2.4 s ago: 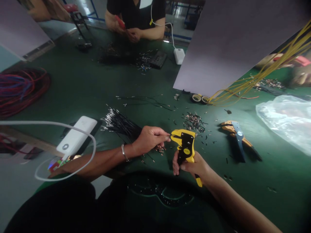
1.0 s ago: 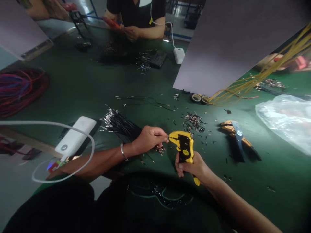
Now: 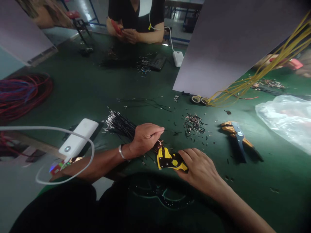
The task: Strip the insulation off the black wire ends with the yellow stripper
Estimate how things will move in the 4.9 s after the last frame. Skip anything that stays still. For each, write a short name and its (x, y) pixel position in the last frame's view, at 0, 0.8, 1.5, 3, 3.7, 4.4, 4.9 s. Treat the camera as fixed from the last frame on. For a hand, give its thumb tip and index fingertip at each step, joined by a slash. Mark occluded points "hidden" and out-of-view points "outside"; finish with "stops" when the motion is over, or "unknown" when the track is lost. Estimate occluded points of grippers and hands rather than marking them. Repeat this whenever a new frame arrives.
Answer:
yellow and black wire stripper: (177, 162) (176, 165) (176, 165) (176, 165) (176, 165) (200, 159) (201, 164)
thin black wires, small bunch: (164, 130) (172, 145) (171, 148) (174, 148) (168, 140) (166, 132) (175, 136)
left hand: (162, 130)/(165, 132) (167, 144)/(169, 147) (165, 150)/(165, 156) (170, 149)/(172, 154) (166, 141)/(165, 146) (165, 132)/(164, 136) (173, 138)/(173, 141)
right hand: (180, 166)/(179, 154) (178, 148)/(173, 151) (180, 152)/(179, 158) (178, 150)/(175, 153) (179, 162)/(178, 152) (202, 163)/(190, 158) (197, 194)/(183, 163)

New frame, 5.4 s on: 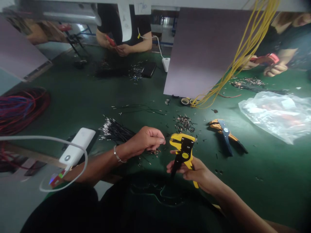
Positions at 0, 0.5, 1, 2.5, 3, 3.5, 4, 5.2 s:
yellow and black wire stripper: (185, 155) (182, 154) (178, 157) (179, 156) (179, 154) (180, 152) stops
right hand: (186, 180)/(171, 155) (180, 172)/(169, 155) (175, 169)/(168, 163) (172, 167)/(174, 166) (173, 165)/(174, 164) (176, 165)/(175, 161) stops

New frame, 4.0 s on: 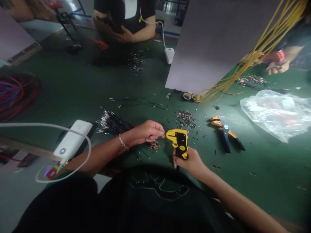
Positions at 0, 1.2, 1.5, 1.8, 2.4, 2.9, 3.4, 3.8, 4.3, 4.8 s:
yellow and black wire stripper: (181, 146) (181, 146) (182, 146) (182, 146) (181, 146) (181, 145) (182, 144) (185, 145) (184, 154) (176, 158)
right hand: (175, 160)/(175, 156) (175, 161)/(174, 156) (174, 160)/(173, 155) (173, 159)/(174, 156) (172, 158)/(175, 155) (174, 159)/(175, 155) (174, 158)/(176, 155) (175, 157)/(176, 154) (186, 159)/(185, 147) (180, 160)/(178, 153)

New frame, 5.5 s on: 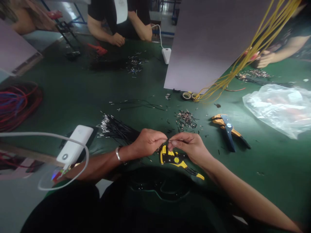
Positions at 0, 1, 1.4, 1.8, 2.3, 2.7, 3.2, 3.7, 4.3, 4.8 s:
left hand: (165, 139)/(167, 142) (167, 143)/(166, 147) (167, 142)/(166, 145) (168, 144)/(166, 146) (167, 145)/(166, 149) (166, 145)/(166, 150) (166, 145)/(165, 150) (167, 140)/(167, 142) stops
right hand: (172, 143)/(171, 144) (171, 141)/(167, 144) (172, 142)/(167, 145) (173, 142)/(170, 145) (173, 141)/(170, 146) (175, 141)/(172, 146) (175, 140)/(172, 146) (174, 140)/(172, 141) (175, 138)/(174, 142) (176, 137)/(174, 141)

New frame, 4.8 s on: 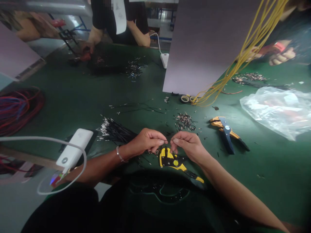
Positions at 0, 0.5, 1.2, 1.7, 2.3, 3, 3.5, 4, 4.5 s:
left hand: (165, 143)/(167, 143) (164, 144)/(166, 146) (166, 147)/(165, 154) (166, 147)/(166, 153) (166, 147)/(167, 151) (166, 145)/(166, 146) (165, 143)/(166, 143) stops
right hand: (175, 140)/(173, 144) (171, 144)/(169, 146) (174, 145)/(170, 149) (174, 145)/(170, 148) (174, 145)/(171, 147) (174, 142)/(172, 142) (181, 129)/(185, 134) (171, 142)/(170, 143) (172, 140)/(174, 145)

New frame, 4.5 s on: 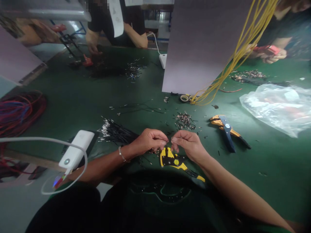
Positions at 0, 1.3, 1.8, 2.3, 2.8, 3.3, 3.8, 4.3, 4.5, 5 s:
yellow and black wire stripper: (178, 164) (178, 164) (180, 163) (188, 160) (190, 164) (183, 157) (182, 154) stops
thin black wires, small bunch: (169, 140) (166, 140) (164, 138) (166, 136) (164, 142) (162, 144) (161, 142) (162, 145) stops
left hand: (167, 143)/(168, 142) (165, 142)/(164, 144) (164, 139)/(164, 140) (165, 138)/(164, 138) (163, 143)/(162, 144) (163, 145)/(161, 147) (162, 143)/(159, 144) (164, 144)/(162, 147) stops
right hand: (172, 140)/(174, 144) (180, 150)/(181, 152) (188, 170)/(180, 156) (197, 172)/(184, 157) (186, 178)/(181, 162) (188, 173)/(177, 162) (184, 170)/(175, 160) (181, 168)/(173, 159) (181, 168)/(174, 163) (178, 168)/(177, 166)

